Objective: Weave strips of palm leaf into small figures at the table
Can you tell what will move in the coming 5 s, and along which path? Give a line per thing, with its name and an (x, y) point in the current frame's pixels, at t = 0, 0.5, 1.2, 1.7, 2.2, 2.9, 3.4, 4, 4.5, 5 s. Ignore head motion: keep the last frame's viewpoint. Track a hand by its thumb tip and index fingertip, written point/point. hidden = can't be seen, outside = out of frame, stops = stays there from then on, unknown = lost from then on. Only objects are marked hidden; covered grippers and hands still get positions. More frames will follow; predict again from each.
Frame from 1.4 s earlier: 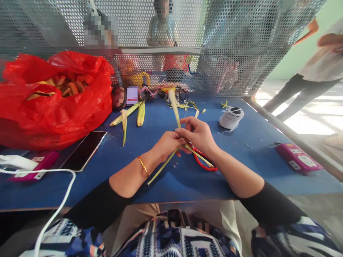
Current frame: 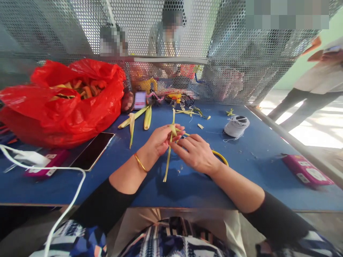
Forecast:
woven palm leaf strips: (173, 130) (182, 133) (176, 129) (184, 138) (184, 140) (187, 133) (187, 131) (185, 130) (181, 129) (185, 131)
left hand: (177, 129)/(180, 127) (186, 130)/(189, 132) (180, 127)/(182, 129) (191, 137)/(189, 141) (193, 138)/(184, 140) (191, 141)/(193, 135) (192, 137)/(193, 132) (189, 134)/(186, 132) (188, 129)/(184, 130) (189, 134)/(182, 131)
right hand: (178, 148)/(171, 146) (192, 128)/(194, 130) (183, 141)/(179, 137) (188, 133)/(189, 136) (186, 135)/(186, 139) (189, 129)/(192, 137) (191, 130)/(192, 136) (190, 128)/(194, 136) (182, 143)/(182, 143) (201, 122)/(196, 119)

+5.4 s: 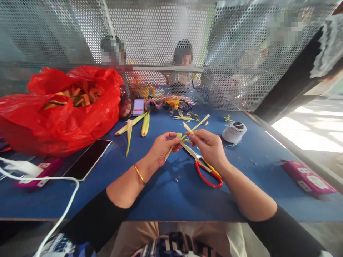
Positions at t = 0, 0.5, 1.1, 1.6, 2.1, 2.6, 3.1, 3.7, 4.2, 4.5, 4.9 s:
woven palm leaf strips: (180, 137) (180, 137) (179, 138) (181, 139) (179, 137) (179, 137) (185, 141) (193, 158) (191, 156) (180, 138) (178, 136)
left hand: (184, 140)/(177, 138) (182, 141)/(178, 138) (182, 141)/(178, 139) (185, 142)/(179, 138) (184, 141)/(180, 139) (184, 141)/(181, 139) (187, 146)/(189, 143) (194, 164)/(196, 164) (192, 164)/(195, 162) (184, 142)/(182, 140) (180, 138)/(177, 136)
right hand: (190, 135)/(184, 138) (191, 136)/(185, 137) (189, 141)/(189, 147) (188, 142)/(188, 147) (188, 140)/(189, 142) (187, 141)/(188, 141) (189, 144)/(185, 141) (198, 127)/(202, 133) (198, 127)/(198, 127) (185, 142)/(193, 150) (186, 147)/(190, 155)

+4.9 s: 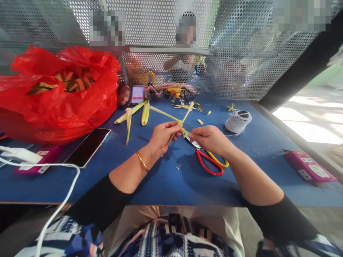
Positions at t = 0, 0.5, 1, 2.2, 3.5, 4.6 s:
woven palm leaf strips: (180, 124) (181, 124) (180, 125) (189, 135) (192, 148) (181, 120)
left hand: (182, 127)/(179, 125) (187, 130)/(185, 126) (182, 124)/(180, 122) (195, 133)/(192, 140) (203, 148)/(199, 157) (183, 124)/(187, 119)
right hand: (188, 136)/(192, 144) (178, 142)/(176, 143) (176, 152)/(175, 154) (190, 123)/(195, 131) (190, 126)/(189, 132) (200, 122)/(199, 127)

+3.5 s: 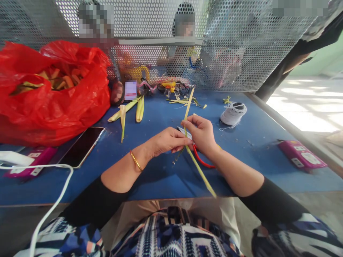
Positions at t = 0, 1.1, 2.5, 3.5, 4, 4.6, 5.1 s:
woven palm leaf strips: (186, 142) (174, 114) (174, 119) (175, 126) (180, 129) (170, 120) (169, 115)
left hand: (197, 141)/(193, 150) (177, 118)/(180, 113) (182, 119)/(175, 126) (182, 124)/(180, 132) (183, 132)/(179, 143) (174, 117)/(177, 120) (172, 113)/(174, 114)
right hand: (184, 120)/(183, 126) (193, 115)/(192, 121) (179, 128)/(186, 139) (176, 111)/(186, 127) (175, 123)/(178, 127) (177, 124)/(181, 130) (170, 125)/(175, 133)

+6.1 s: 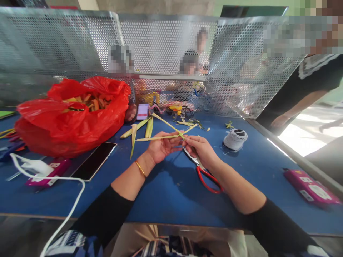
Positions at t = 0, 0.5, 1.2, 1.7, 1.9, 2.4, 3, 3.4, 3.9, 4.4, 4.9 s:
woven palm leaf strips: (181, 134) (179, 139) (180, 146) (185, 154) (184, 154) (178, 146) (177, 146) (168, 141) (175, 144) (181, 145) (175, 141)
left hand: (172, 136)/(182, 133) (182, 140)/(181, 136) (185, 143)/(183, 146) (191, 156)/(190, 160) (191, 157)/(190, 160) (180, 143)/(181, 145) (179, 143)/(184, 146) (168, 136)/(173, 136) (177, 138)/(184, 140) (182, 142)/(184, 144) (178, 139)/(175, 137)
right hand: (184, 138)/(184, 146) (179, 142)/(182, 152) (184, 135)/(187, 140) (179, 144)/(185, 151) (181, 141)/(183, 148) (184, 146)/(188, 152) (181, 146)/(180, 148) (173, 156)/(174, 156) (175, 152)/(172, 155) (186, 142)/(188, 147) (183, 144)/(181, 146)

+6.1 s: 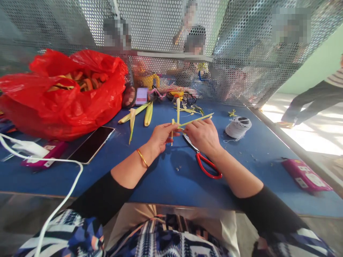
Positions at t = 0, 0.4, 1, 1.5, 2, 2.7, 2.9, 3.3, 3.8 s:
woven palm leaf strips: (176, 126) (178, 127) (180, 129) (183, 133) (192, 143) (188, 138) (179, 129) (172, 121) (170, 123)
left hand: (180, 125)/(180, 127) (180, 127)/(176, 127) (180, 132)/(176, 129) (185, 138)/(181, 135) (191, 145)/(191, 151) (194, 143)/(193, 147) (185, 131)/(186, 134) (179, 123)/(181, 125) (177, 119)/(177, 121)
right hand: (184, 130)/(187, 134) (191, 119)/(188, 126) (187, 129)/(187, 134) (186, 128)/(183, 132) (192, 125)/(194, 130) (195, 117)/(195, 122) (191, 124)/(191, 128) (174, 137)/(174, 143) (171, 148)/(174, 158)

